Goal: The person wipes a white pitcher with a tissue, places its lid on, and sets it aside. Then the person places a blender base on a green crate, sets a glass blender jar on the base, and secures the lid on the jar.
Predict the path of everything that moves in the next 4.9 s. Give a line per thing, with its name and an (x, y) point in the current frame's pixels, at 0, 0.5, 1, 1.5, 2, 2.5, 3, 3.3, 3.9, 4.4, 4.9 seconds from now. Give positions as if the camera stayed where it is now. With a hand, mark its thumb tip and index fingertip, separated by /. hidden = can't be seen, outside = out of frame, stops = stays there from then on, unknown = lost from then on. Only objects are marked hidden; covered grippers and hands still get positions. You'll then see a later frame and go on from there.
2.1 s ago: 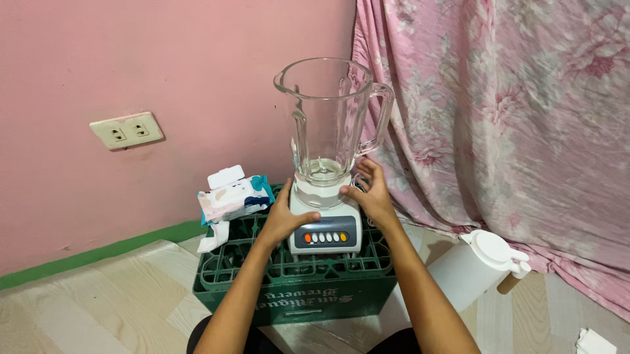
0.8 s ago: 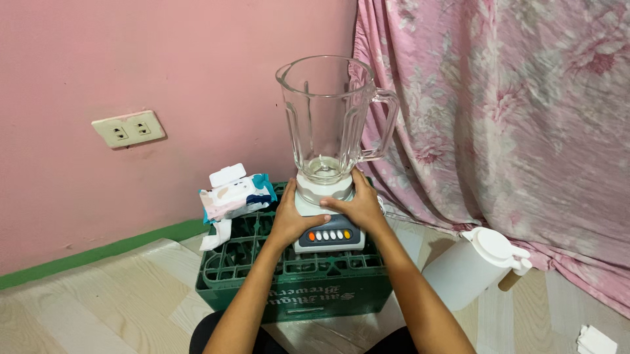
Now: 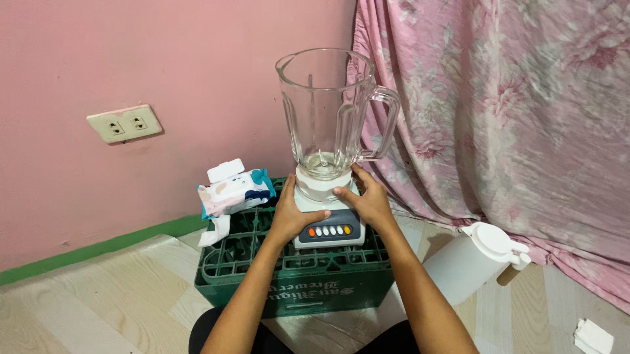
left hand: (329, 216)/(289, 176) (329, 216)/(289, 176) (330, 217)/(290, 177) (319, 204)/(290, 177) (319, 205)/(292, 177) (319, 203)/(292, 175) (318, 204)/(292, 175) (310, 212)/(286, 190) (254, 242)/(238, 224) (105, 302)/(80, 292) outside
right hand: (334, 191)/(353, 165) (328, 191)/(351, 166) (333, 194)/(355, 167) (346, 207)/(357, 188) (347, 207)/(358, 188) (346, 205)/(359, 186) (347, 206)/(359, 187) (350, 214)/(361, 197) (293, 242)/(296, 224) (140, 293)/(135, 276) (100, 327)/(101, 310)

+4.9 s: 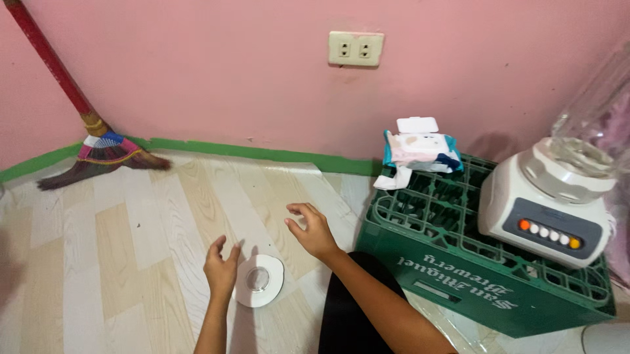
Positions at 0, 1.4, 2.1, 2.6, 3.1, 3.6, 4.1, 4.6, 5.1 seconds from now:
white round blender lid with clear cap: (258, 279) (267, 236) (391, 186) (520, 200) (590, 217) (609, 227) (593, 228) (580, 237) (581, 201)
left hand: (236, 245)/(222, 237) (246, 250)/(237, 243) (362, 194)/(351, 175) (476, 199)/(467, 176) (535, 213)/(525, 184) (549, 220)/(539, 202) (540, 218)/(533, 205) (548, 205)/(545, 204) (534, 186)/(533, 182)
right hand: (287, 221)/(289, 208) (292, 229)/(291, 226) (424, 215)/(433, 197) (588, 249)/(595, 216) outside outside outside outside (618, 250)/outside

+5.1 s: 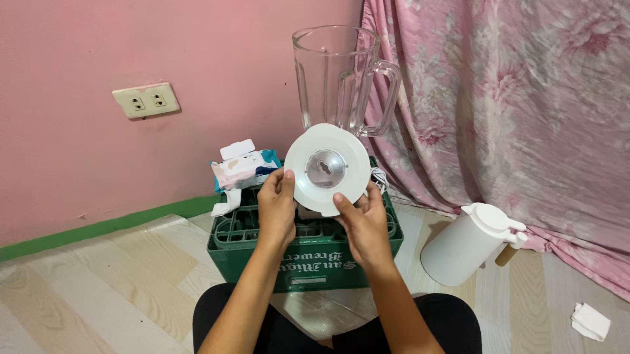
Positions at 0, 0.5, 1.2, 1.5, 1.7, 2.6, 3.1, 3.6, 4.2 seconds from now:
white round blender lid with clear cap: (327, 169) (344, 145) (333, 40) (340, 30) (338, 29) (337, 31) (340, 34) stops
left hand: (288, 171)/(296, 167) (313, 181)/(294, 122) (317, 66)/(292, 27) (324, 53)/(298, 27) (325, 50)/(298, 26) (326, 53)/(303, 31) (288, 24)/(295, 17) (290, 30)/(302, 27) (297, 25)/(314, 19)
right hand: (339, 196)/(354, 176) (384, 156)/(382, 140) (369, 57)/(376, 39) (375, 49)/(380, 28) (372, 45)/(377, 29) (372, 44)/(376, 27) (388, 45)/(384, 32) (388, 47)/(387, 39) (363, 57)/(372, 19)

